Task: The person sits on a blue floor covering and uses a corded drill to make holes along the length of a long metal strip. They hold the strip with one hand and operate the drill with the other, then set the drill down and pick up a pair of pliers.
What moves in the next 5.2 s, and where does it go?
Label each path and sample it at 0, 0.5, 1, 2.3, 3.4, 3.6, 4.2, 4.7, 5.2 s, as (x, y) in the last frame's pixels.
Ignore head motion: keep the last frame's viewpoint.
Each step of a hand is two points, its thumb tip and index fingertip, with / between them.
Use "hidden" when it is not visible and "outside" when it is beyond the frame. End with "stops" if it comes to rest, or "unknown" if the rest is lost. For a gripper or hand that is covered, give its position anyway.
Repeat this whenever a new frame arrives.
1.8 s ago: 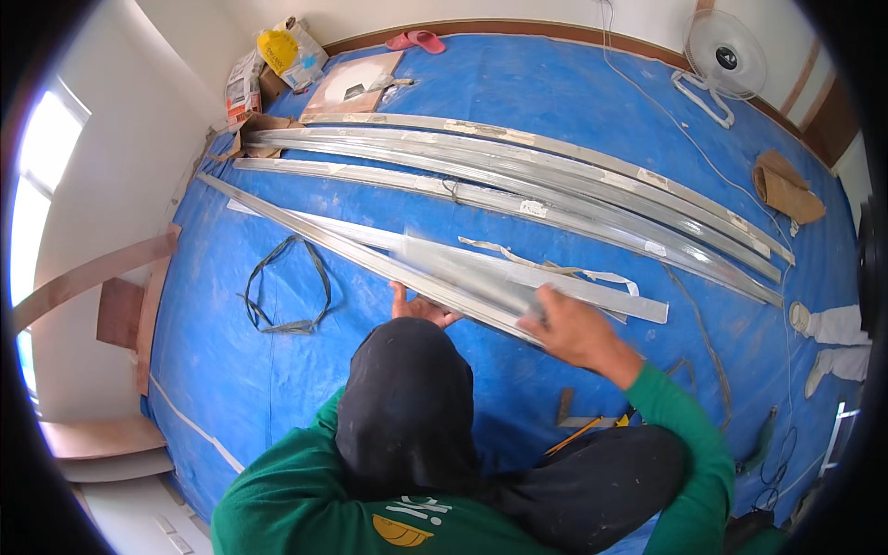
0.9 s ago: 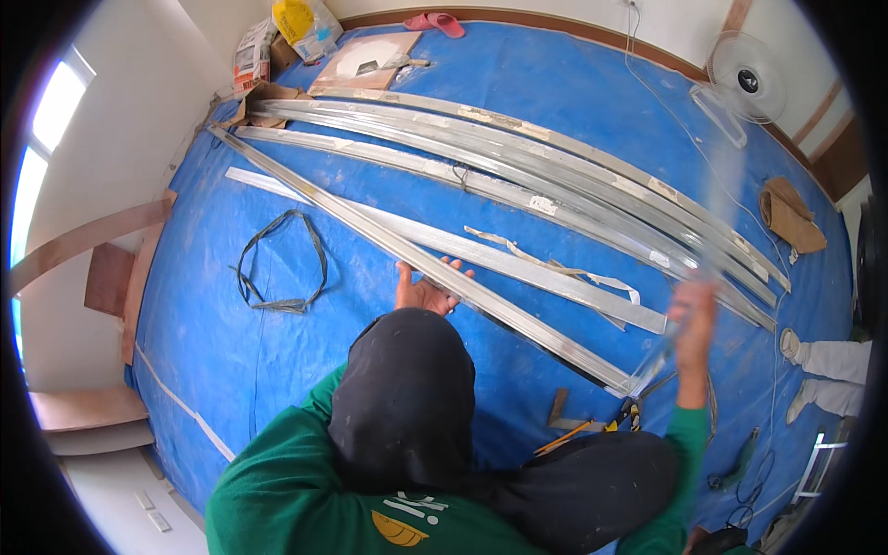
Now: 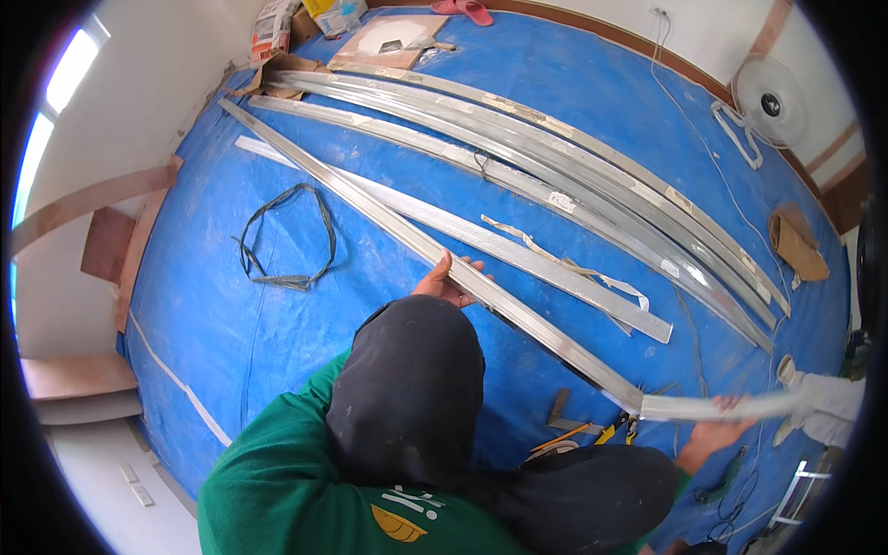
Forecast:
short metal channel offcut: (728, 408) (546, 282) (699, 439) (754, 338) (754, 361) (543, 298) (689, 447) (565, 293) (736, 423)
left hand: (439, 246)/(469, 260) (406, 243)/(464, 251) (432, 253)/(470, 269) (416, 244)/(468, 256) (417, 242)/(464, 251) (400, 248)/(465, 249) (437, 255)/(471, 266) (410, 248)/(468, 251) (427, 256)/(459, 261)
right hand: (749, 420)/(744, 393) (567, 328)/(584, 315) (731, 438)/(727, 419) (758, 343)/(753, 320) (767, 371)/(763, 341) (576, 344)/(586, 305) (707, 439)/(721, 440) (599, 345)/(611, 312) (741, 422)/(740, 411)

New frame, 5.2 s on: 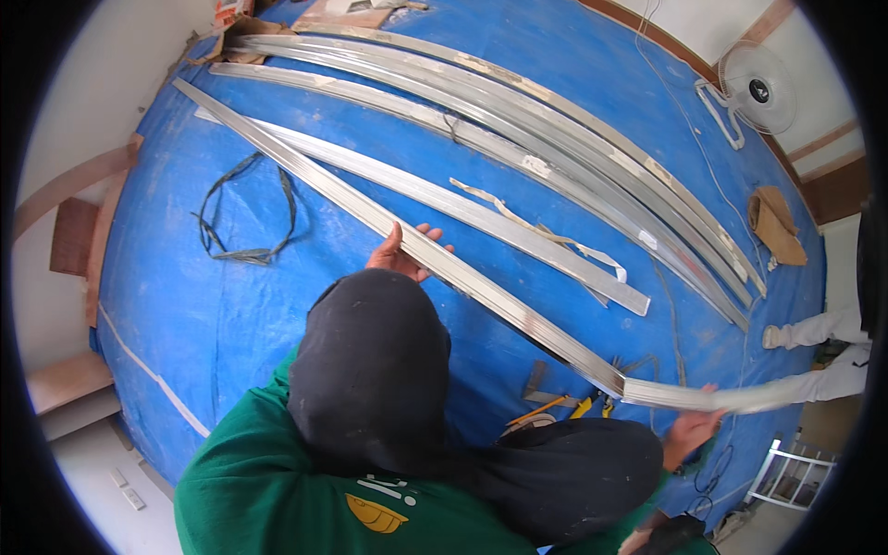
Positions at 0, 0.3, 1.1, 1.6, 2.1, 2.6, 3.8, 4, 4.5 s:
long metal channel strip: (388, 226) (393, 232) (385, 227) (392, 222) (380, 229) (390, 219) (391, 224) (401, 229) (433, 257)
short metal channel offcut: (715, 401) (696, 419) (725, 402) (733, 333) (706, 302) (720, 392) (732, 399) (678, 309) (700, 418)
left hand: (392, 222)/(426, 228) (407, 231)/(434, 239) (399, 226)/(433, 237) (392, 219)/(437, 230) (394, 228)/(430, 240) (400, 217)/(436, 223) (391, 218)/(430, 227) (396, 210)/(440, 217) (368, 205)/(410, 207)
right hand: (720, 400)/(718, 388) (714, 399)/(719, 399) (728, 413)/(720, 393) (729, 348)/(727, 324) (678, 342)/(688, 321) (735, 406)/(733, 383) (738, 410)/(741, 394) (654, 343)/(677, 309) (716, 418)/(713, 402)

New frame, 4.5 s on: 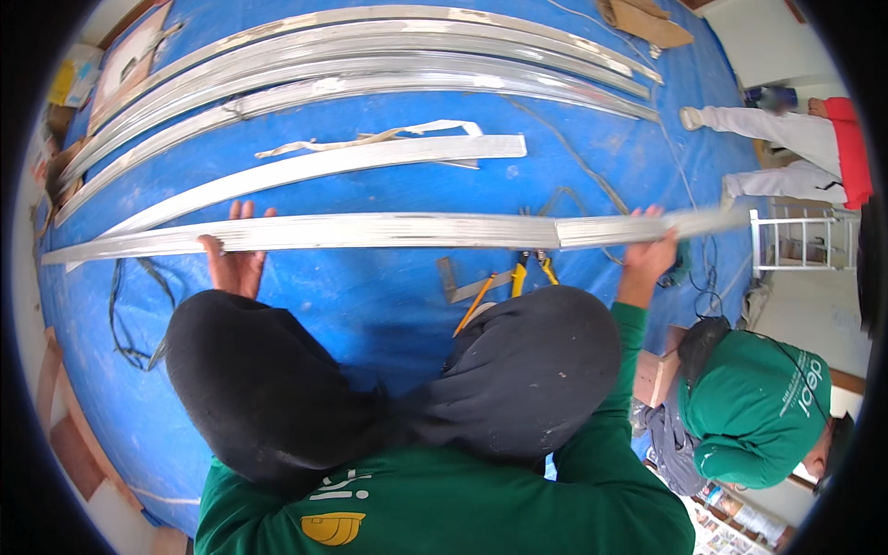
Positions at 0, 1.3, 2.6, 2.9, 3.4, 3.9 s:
long metal channel strip: (284, 233) (303, 230) (286, 255) (292, 246) (284, 234) (279, 258)
short metal channel offcut: (652, 226) (609, 262) (638, 235) (518, 117) (601, 247) (605, 130)
left hand: (200, 235)/(240, 206) (196, 224)/(234, 198) (207, 241)/(238, 228) (221, 235)/(251, 231) (203, 233)/(231, 218) (216, 245)/(233, 239)
right hand: (671, 219)/(658, 205) (629, 251)/(622, 245) (642, 223)/(630, 225) (524, 167)/(540, 145) (625, 229)/(614, 233) (588, 124)/(604, 124)

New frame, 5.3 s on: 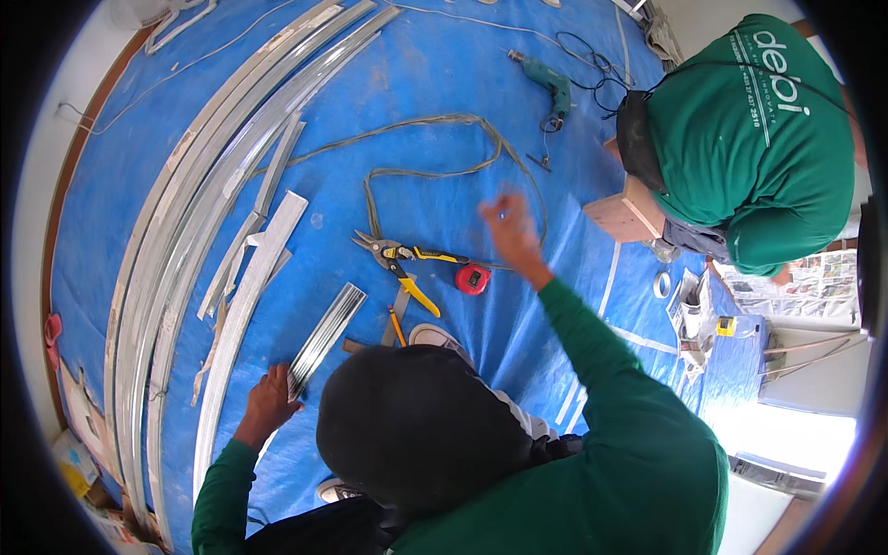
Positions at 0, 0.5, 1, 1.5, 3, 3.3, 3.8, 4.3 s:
long metal channel strip: (289, 391) (287, 400) (286, 398) (287, 394) (241, 424) (211, 409) (203, 396) (165, 383)
teal corded drill: (549, 83) (549, 83) (532, 142) (501, 233) (468, 227) (478, 211) (404, 219) (330, 170)
left hand: (299, 409)/(283, 368) (308, 413)/(288, 373) (309, 414)/(288, 371) (313, 399)/(292, 359) (316, 322)/(305, 317) (273, 325)/(250, 314) (257, 300)/(235, 286) (196, 278)/(191, 244)
right hand: (481, 208)/(499, 192) (569, 114)/(558, 121) (538, 188)/(528, 193) (518, 270)/(535, 272) (503, 272)/(496, 223) (497, 259)/(507, 208) (432, 276)/(428, 241) (352, 241)/(347, 188)

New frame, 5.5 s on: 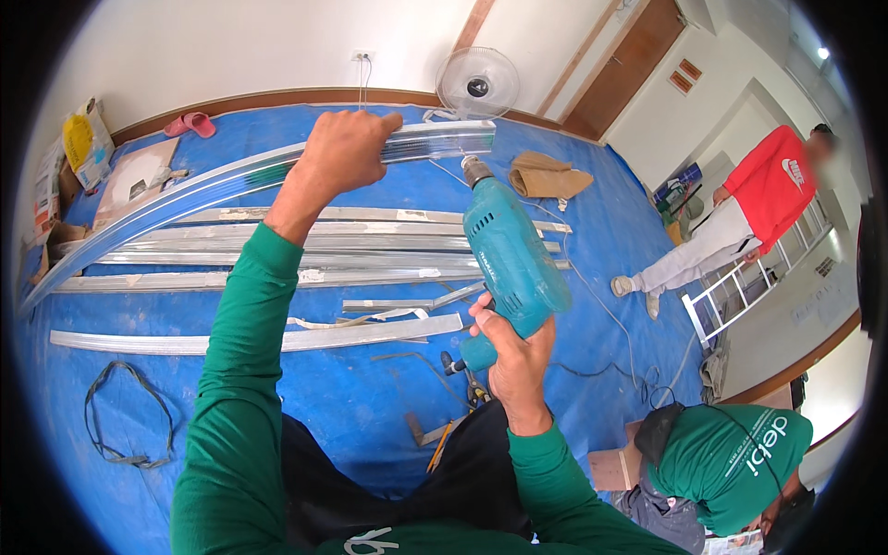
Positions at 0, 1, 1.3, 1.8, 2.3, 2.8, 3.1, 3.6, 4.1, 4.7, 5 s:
long metal channel strip: (229, 180) (239, 185) (236, 188) (243, 190) (252, 199) (251, 199) (249, 201) (254, 206) (265, 203) (256, 196) (242, 204)
teal corded drill: (512, 253) (504, 258) (501, 256) (498, 261) (480, 266) stops
left hand: (369, 155)/(386, 131) (370, 165)/(386, 144) (369, 165)/(386, 144) (367, 172)/(381, 149) (366, 184)/(381, 162) (365, 182)/(384, 160) (367, 184)/(393, 156) (367, 186)/(395, 157) (363, 188)/(388, 159) (362, 180)/(388, 150) (365, 182)/(392, 149)
right hand: (484, 310)/(487, 290) (477, 312)/(484, 292) (476, 312)/(482, 292) (470, 316)/(482, 292) (465, 321)/(492, 271) (461, 318)/(485, 269) (465, 321)/(486, 274) (468, 320)/(485, 278) (460, 314)/(489, 269) unknown

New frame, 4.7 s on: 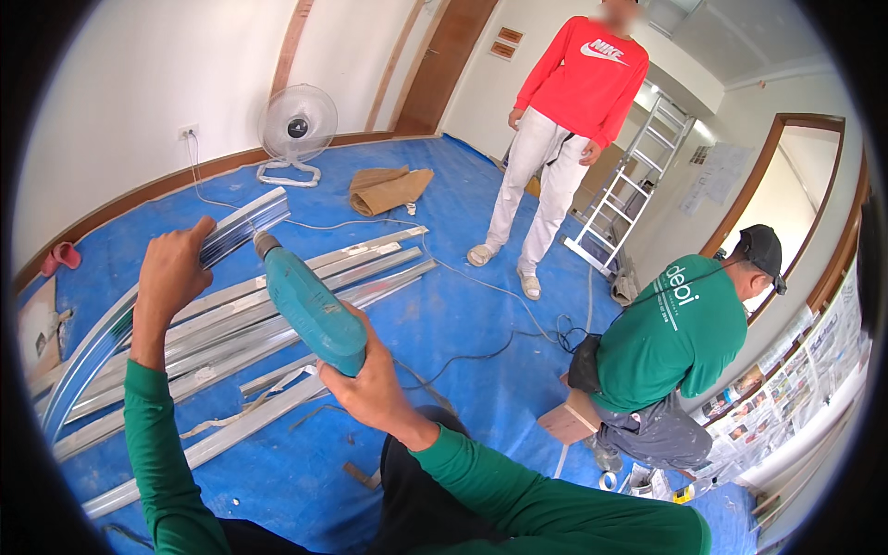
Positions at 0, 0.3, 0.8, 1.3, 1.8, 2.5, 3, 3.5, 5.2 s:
long metal channel strip: (118, 319) (110, 332) (121, 332) (119, 337) (107, 361) (105, 355) (107, 313) (111, 322) (112, 335)
teal corded drill: (314, 307) (314, 308) (321, 294) (316, 295) (350, 289) (326, 298) (312, 298) (297, 314) (269, 331)
left hand: (195, 269)/(206, 231) (197, 270)/(207, 230) (211, 271)/(221, 231) (212, 275)/(219, 238) (188, 308)/(178, 295) (138, 339)/(128, 331) (167, 258)/(154, 272) (165, 286)/(160, 285) (183, 269)/(173, 274)

